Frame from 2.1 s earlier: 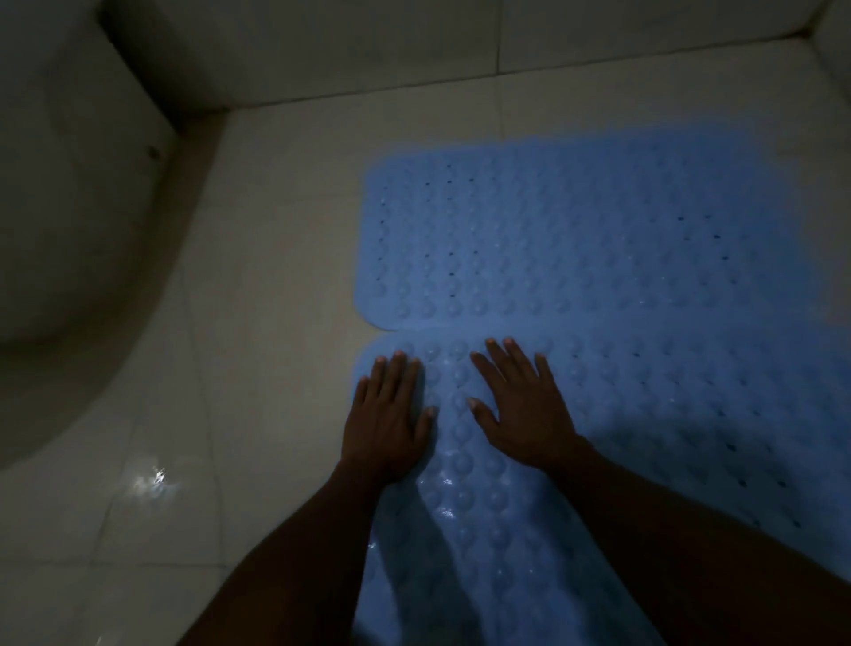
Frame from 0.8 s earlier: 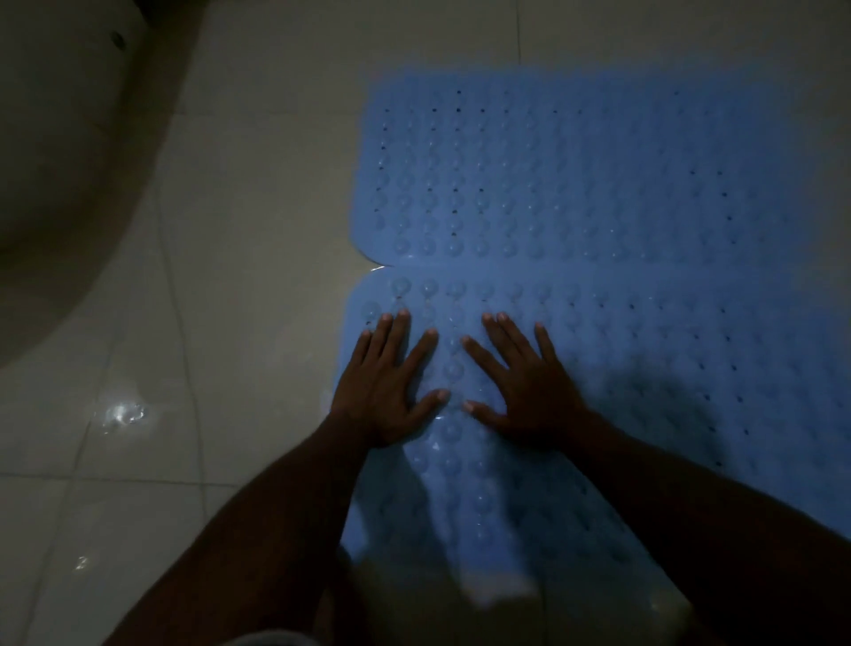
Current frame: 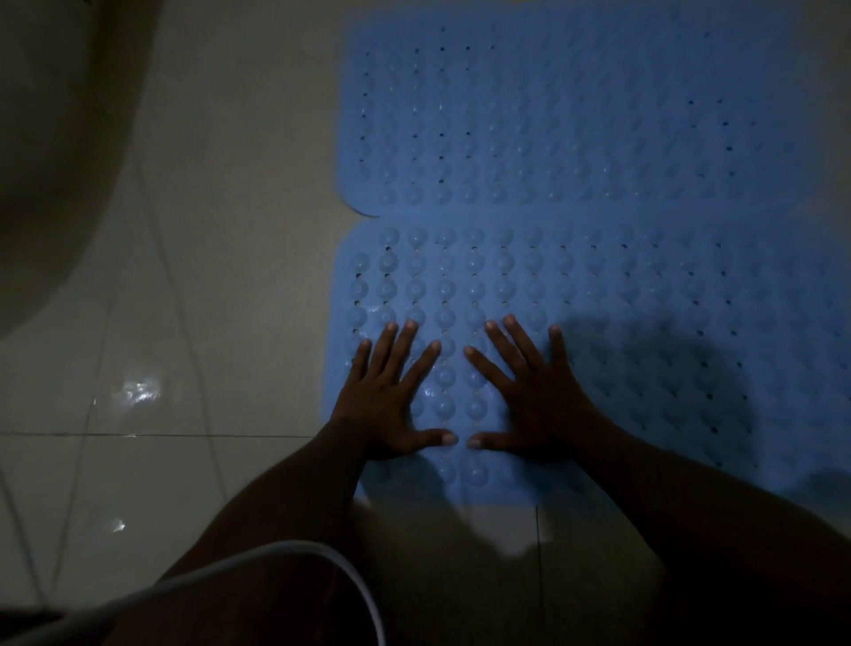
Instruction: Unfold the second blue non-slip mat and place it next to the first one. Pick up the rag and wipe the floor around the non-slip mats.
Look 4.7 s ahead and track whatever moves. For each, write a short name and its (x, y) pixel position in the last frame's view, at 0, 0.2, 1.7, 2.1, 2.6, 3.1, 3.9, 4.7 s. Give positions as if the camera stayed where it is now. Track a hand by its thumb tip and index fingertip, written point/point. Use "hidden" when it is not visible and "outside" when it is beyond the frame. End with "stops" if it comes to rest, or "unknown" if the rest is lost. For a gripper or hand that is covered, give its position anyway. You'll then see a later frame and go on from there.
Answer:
left hand: (453, 435)/(432, 339) (454, 433)/(431, 339) (672, 422)/(685, 336) (667, 415)/(682, 337) (666, 413)/(689, 335) (623, 124)/outside unknown
right hand: (469, 437)/(474, 350) (468, 433)/(473, 346) (737, 438)/(719, 339) (742, 440)/(717, 339) (743, 440)/(719, 340) (727, 115)/(731, 27) unknown

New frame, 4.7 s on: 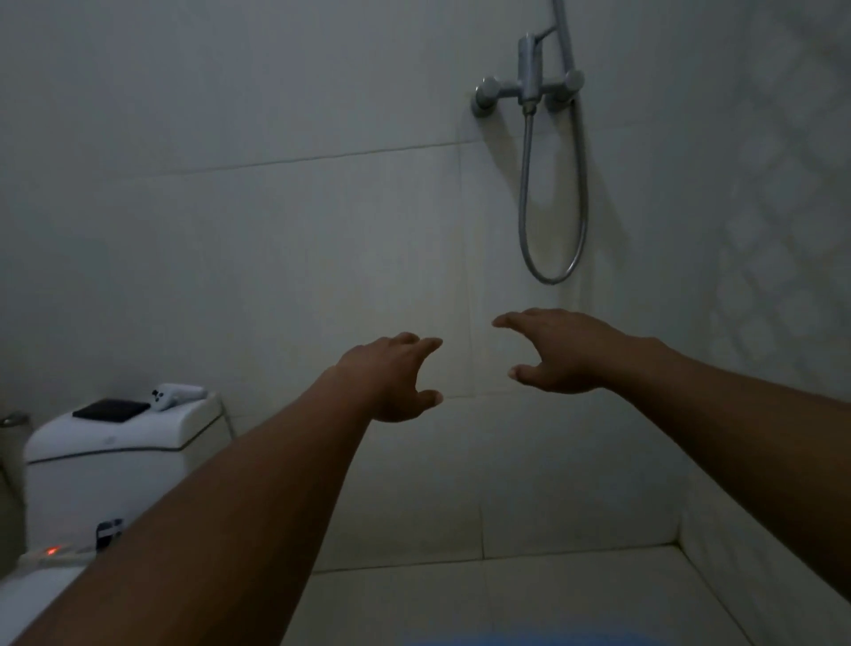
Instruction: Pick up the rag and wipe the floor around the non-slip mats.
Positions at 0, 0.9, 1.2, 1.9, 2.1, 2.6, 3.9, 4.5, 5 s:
black and purple rag: hidden hidden hidden hidden hidden hidden hidden outside (506, 262)

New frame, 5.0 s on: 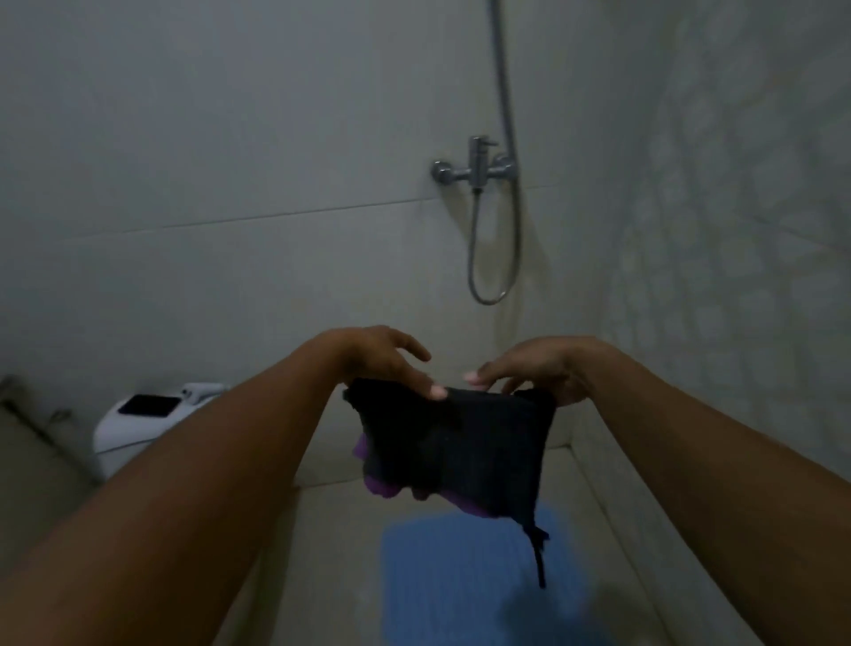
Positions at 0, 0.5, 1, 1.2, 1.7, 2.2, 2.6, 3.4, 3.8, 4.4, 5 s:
black and purple rag: (455, 442) (320, 435) (295, 461) (305, 452) (371, 544) outside outside outside outside (360, 582) (365, 532)
left hand: (447, 398)/(433, 364) (269, 413)/(246, 420) (276, 431)/(285, 443) (310, 447)/(311, 444) (351, 548)/(356, 542) outside outside outside outside/(365, 628) (374, 582)/(363, 565) (379, 530)/(368, 517)
right hand: (465, 388)/(484, 402) (358, 420)/(379, 412) (299, 411)/(295, 440) (329, 428)/(309, 433) (381, 544)/(375, 544) outside outside outside (400, 632)/(401, 611) (391, 570)/(396, 554) (399, 563)/(408, 536)

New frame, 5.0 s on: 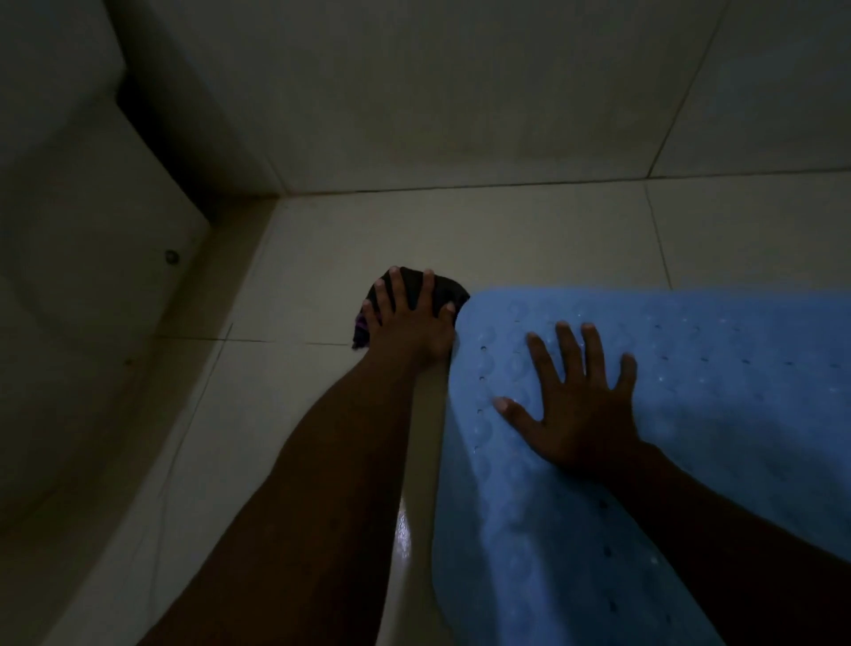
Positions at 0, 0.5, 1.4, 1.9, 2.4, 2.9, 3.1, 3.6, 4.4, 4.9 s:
black and purple rag: (411, 300) (490, 248) (538, 252) (532, 249) (703, 255) (839, 250) outside outside outside outside
left hand: (449, 302)/(425, 269) (523, 255)/(508, 227) (493, 358)/(491, 325) (529, 351)/(500, 317) (725, 403)/(685, 345) outside/(781, 374) outside/(840, 390) outside/(847, 386) outside outside
right hand: (502, 395)/(537, 331) (500, 401)/(532, 347) (514, 392)/(533, 327) (529, 288)/(526, 261) (730, 285)/(734, 279) outside outside outside outside outside

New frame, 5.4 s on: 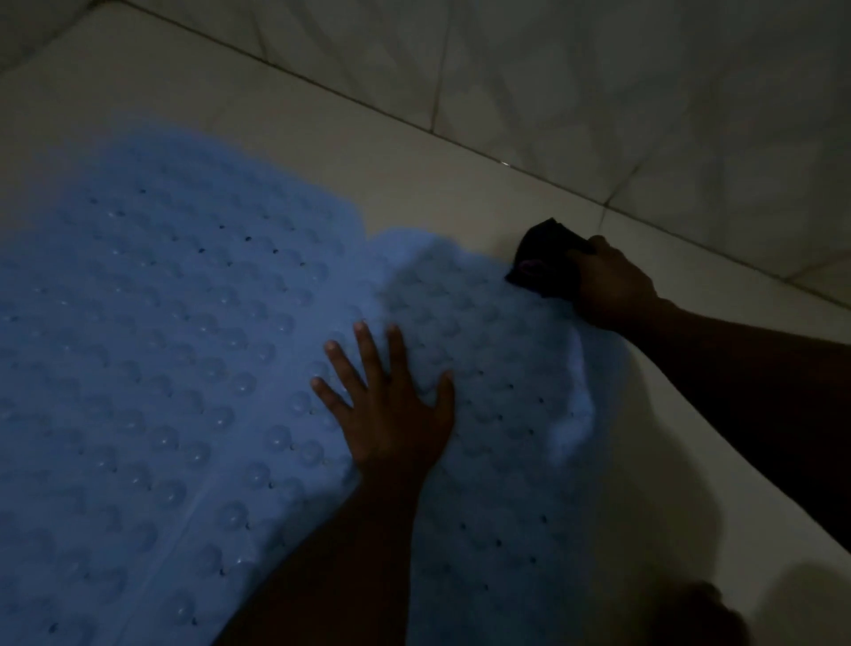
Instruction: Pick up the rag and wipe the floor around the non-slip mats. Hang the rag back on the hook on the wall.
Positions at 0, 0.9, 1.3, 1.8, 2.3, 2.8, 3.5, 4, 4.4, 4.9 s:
black and purple rag: (549, 260) (633, 439) (631, 467) outside outside outside outside outside outside hidden
left hand: (446, 380)/(390, 334) (425, 546)/(401, 473) (446, 614)/(404, 540) outside outside outside outside outside outside unknown
right hand: (566, 293)/(569, 269) (599, 470)/(625, 426) (603, 502)/(630, 460) outside/(586, 628) outside outside outside outside outside unknown

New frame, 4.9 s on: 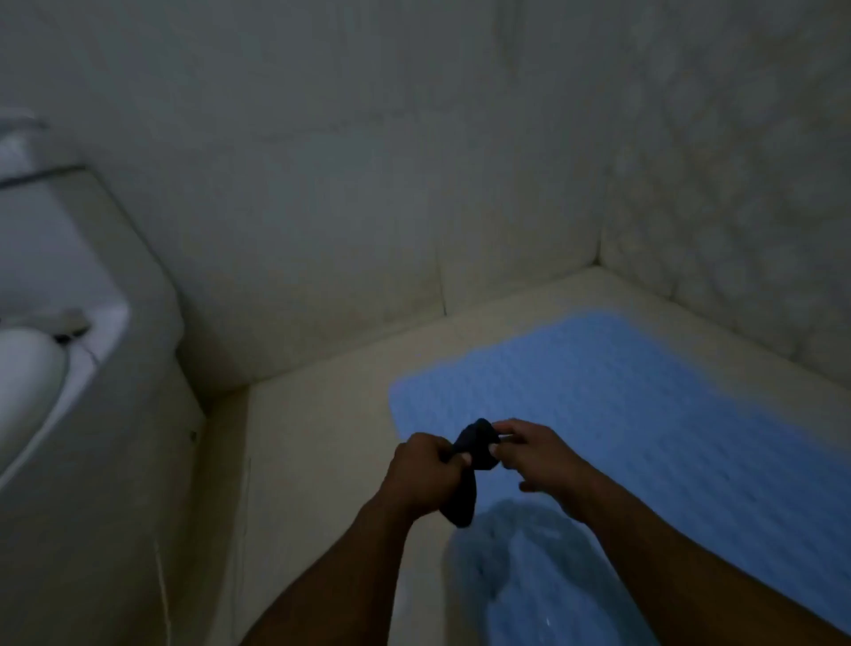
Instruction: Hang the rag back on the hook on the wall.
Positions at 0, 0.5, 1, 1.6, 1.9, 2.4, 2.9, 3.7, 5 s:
black and purple rag: (469, 466) (509, 231) (516, 178) (567, 154) (585, 168) outside hidden hidden hidden
left hand: (464, 458)/(459, 473) (491, 203)/(452, 204) (486, 136)/(467, 149) (495, 129)/(443, 91) (516, 163)/(481, 136) outside unknown
right hand: (495, 448)/(485, 436) (516, 149)/(516, 161) (527, 58)/(527, 68) (547, 29)/(585, 53) (603, 55)/(637, 100) outside unknown

